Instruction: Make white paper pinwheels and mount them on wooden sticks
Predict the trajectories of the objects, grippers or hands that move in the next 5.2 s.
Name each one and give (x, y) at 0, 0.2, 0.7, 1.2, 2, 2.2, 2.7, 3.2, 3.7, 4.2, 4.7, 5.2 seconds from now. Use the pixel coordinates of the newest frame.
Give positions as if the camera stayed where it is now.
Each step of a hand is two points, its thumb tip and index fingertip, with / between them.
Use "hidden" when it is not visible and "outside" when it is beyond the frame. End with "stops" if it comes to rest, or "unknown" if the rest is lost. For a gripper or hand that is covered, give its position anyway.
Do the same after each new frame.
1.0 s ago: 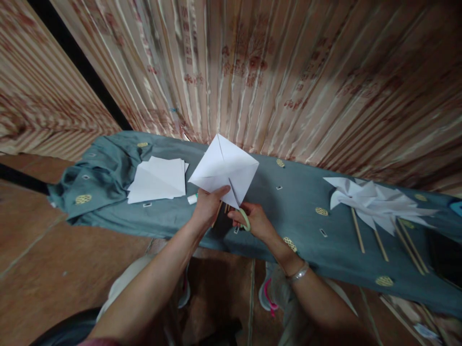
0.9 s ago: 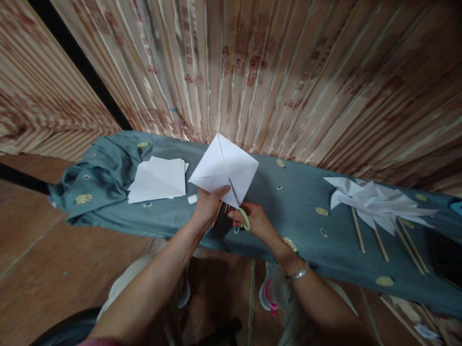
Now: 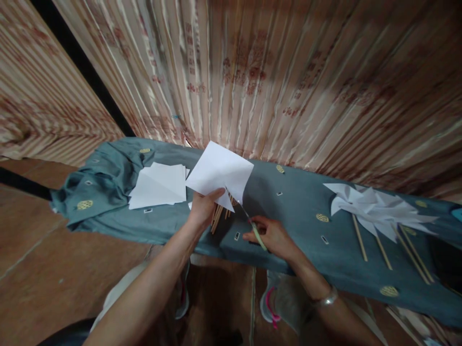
white paper square with diagonal cuts: (220, 175) (223, 180) (247, 192) (257, 213) stops
scissors with light green handles: (284, 216) (291, 216) (313, 215) (312, 216) (312, 218) (314, 216) stops
left hand: (228, 189)/(220, 176) (230, 194)/(224, 184) (243, 198)/(241, 194) (252, 215)/(253, 215) (252, 218)/(252, 217) (251, 221)/(251, 218) (246, 224)/(245, 219) (248, 236)/(244, 245) (257, 248)/(259, 229) (253, 237)/(258, 228) (253, 240)/(263, 232) (253, 242)/(263, 235)

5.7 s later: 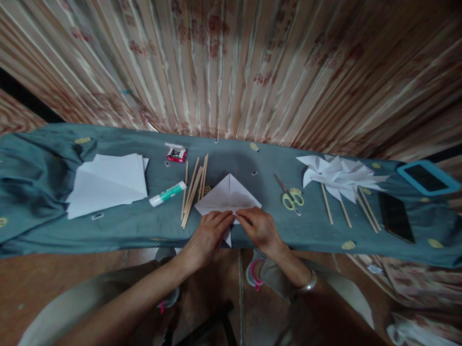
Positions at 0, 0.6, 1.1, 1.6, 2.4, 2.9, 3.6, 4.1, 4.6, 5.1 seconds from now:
white paper square with diagonal cuts: (229, 200) (229, 201) (226, 203) (227, 211) (226, 204) stops
green and white glue stick: (168, 194) (168, 194) (168, 194) (167, 197) (218, 218) (259, 201) (249, 194) (250, 195) (247, 197) (241, 200)
white glue stick cap: (155, 201) (155, 201) (155, 201) (155, 201) (211, 231) (224, 238) (225, 230) (219, 226) (222, 233) hidden
left hand: (226, 230)/(239, 216) (227, 230)/(238, 216) (226, 234)/(236, 217) (205, 224)/(211, 224) (222, 235)/(218, 240) (227, 241)/(230, 241) (226, 231)/(233, 218) (220, 227)/(226, 224) (227, 231)/(232, 218) (228, 235)/(234, 219)
right hand: (237, 215)/(233, 217) (237, 215)/(233, 217) (239, 207)/(235, 204) (180, 194)/(174, 193) (218, 216)/(218, 214) (263, 194)/(260, 200) (249, 190)/(249, 196) (253, 189)/(248, 193) (240, 200)/(243, 198) (233, 205)/(236, 201)

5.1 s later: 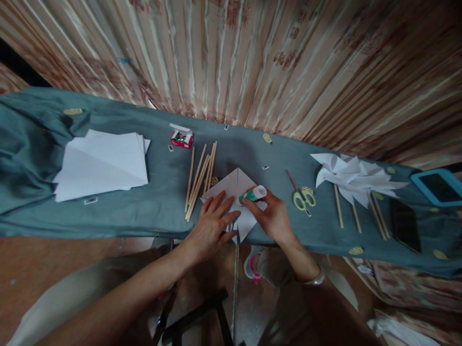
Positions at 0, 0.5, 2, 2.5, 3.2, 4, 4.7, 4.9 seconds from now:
green and white glue stick: (253, 195) (245, 198) (243, 196) (243, 196) (241, 196) (246, 194) (244, 208) (241, 209)
left hand: (233, 231)/(241, 214) (233, 231)/(240, 211) (233, 230)/(240, 213) (232, 231)/(239, 215) (234, 232)/(240, 214) (234, 231)/(240, 214) (230, 221)/(232, 218) (230, 221)/(230, 219)
right hand: (243, 200)/(246, 195) (239, 204)/(240, 195) (236, 203)/(239, 203) (235, 207)/(244, 188) (245, 202)/(237, 193) (247, 192)/(253, 193) (259, 207)/(256, 197) (253, 208)/(252, 199)

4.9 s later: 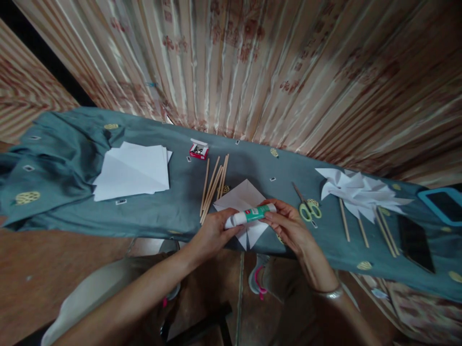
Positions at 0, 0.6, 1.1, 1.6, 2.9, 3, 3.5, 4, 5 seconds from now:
green and white glue stick: (253, 214) (252, 220) (244, 221) (233, 225) (188, 169) (189, 169) (186, 171) stops
white glue stick cap: (230, 222) (235, 224) (228, 225) hidden hidden hidden (175, 175) stops
left hand: (242, 226)/(242, 224) (240, 229)/(238, 228) (233, 229)/(233, 226) (223, 234)/(226, 230) (179, 178)/(186, 167) (182, 178)/(189, 165) (241, 241)/(252, 232) (241, 244)/(252, 231) (238, 241)/(253, 227)
right hand: (264, 214)/(263, 206) (261, 224)/(261, 213) (248, 224)/(249, 219) (235, 225)/(239, 230) (276, 213)/(273, 209) (277, 217)/(274, 213) (259, 245)/(253, 232) (258, 232)/(253, 234) (254, 219)/(253, 215)

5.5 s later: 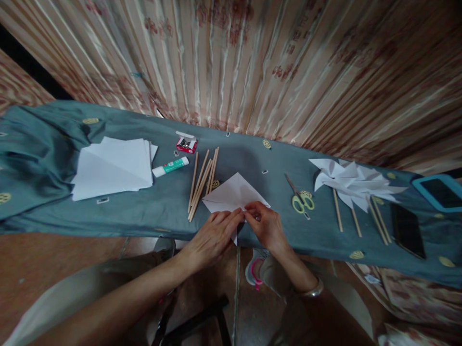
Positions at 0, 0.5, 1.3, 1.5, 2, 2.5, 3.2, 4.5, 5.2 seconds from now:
left hand: (229, 238)/(246, 213) (231, 234)/(248, 214) (232, 233)/(246, 215) (231, 233)/(245, 214) (231, 234)/(245, 214) (232, 234)/(245, 214) (231, 235)/(244, 213) (242, 238)/(245, 209) (199, 206)/(210, 189)
right hand: (245, 213)/(243, 210) (246, 213)/(243, 210) (246, 213)/(243, 210) (246, 213)/(243, 210) (246, 212)/(243, 210) (246, 212)/(243, 209) (245, 212)/(243, 209) (258, 200)/(259, 188) (258, 232)/(248, 225)

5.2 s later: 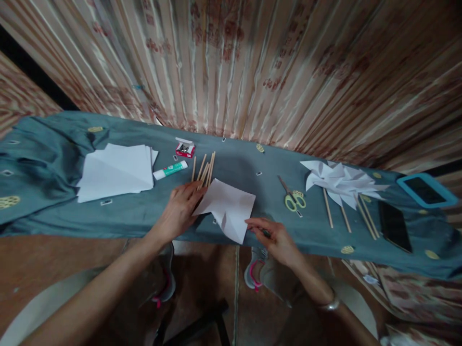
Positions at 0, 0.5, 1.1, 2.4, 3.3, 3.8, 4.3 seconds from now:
white paper square with diagonal cuts: (230, 208) (229, 208) (227, 207) (224, 205) (224, 204) stops
left hand: (197, 206)/(207, 190) (212, 227)/(229, 215) (214, 230)/(228, 220) (214, 231)/(227, 218) (217, 233)/(231, 220) (220, 230)/(232, 218) (223, 225)/(229, 216)
right hand: (253, 229)/(243, 223) (242, 241)/(236, 228) (239, 233)/(234, 232) (233, 215)/(229, 215) stops

